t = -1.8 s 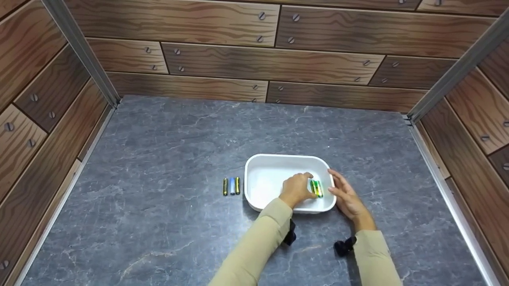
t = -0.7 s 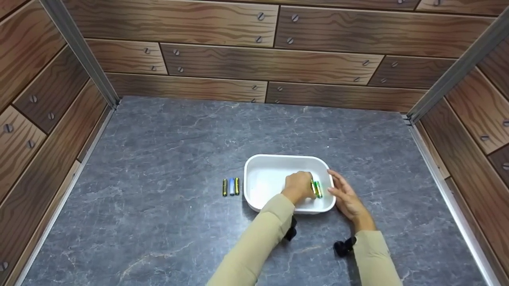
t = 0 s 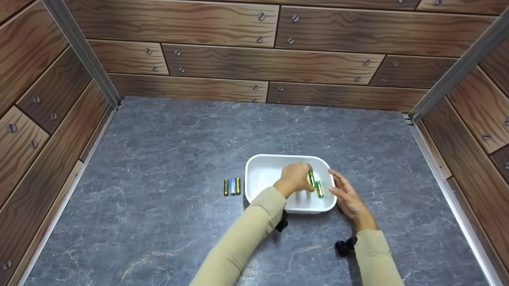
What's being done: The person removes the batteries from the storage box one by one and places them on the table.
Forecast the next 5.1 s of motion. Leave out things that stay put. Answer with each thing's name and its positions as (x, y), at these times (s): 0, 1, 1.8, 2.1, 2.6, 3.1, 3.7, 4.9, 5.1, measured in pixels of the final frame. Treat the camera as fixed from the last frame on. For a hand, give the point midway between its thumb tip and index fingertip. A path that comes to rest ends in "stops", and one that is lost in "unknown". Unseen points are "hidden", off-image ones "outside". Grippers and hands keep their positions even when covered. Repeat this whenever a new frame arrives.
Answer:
green and yellow battery: (311, 179) (293, 177) (273, 177) (267, 178) (257, 180) (247, 181) (232, 185) (221, 187) (221, 187)
left hand: (318, 184) (301, 182) (282, 182) (276, 182) (267, 185) (256, 185) (243, 189) (231, 190) (231, 190)

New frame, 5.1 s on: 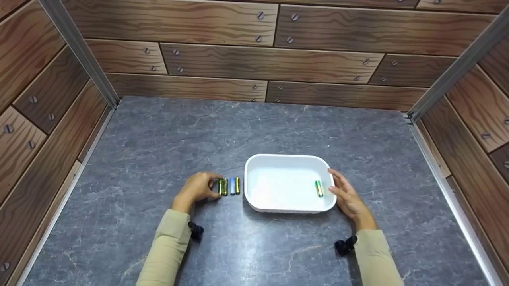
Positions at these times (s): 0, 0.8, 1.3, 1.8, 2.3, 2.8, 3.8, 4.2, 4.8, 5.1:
left hand: (230, 190) (236, 185) (257, 182) (286, 184) (305, 189) (319, 192) (326, 191) (324, 195) (321, 196) (320, 194)

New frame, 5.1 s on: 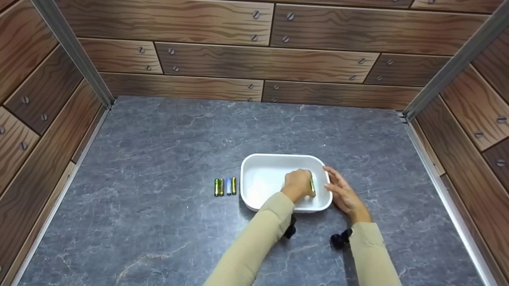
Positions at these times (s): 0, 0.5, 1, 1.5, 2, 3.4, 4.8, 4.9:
green and yellow battery: (312, 185) (310, 181) (305, 176) (300, 175) (291, 178) (256, 176) (231, 185) (229, 186)
left hand: (316, 193) (314, 189) (312, 181) (307, 180) (300, 182) (266, 180) (242, 189) (240, 190)

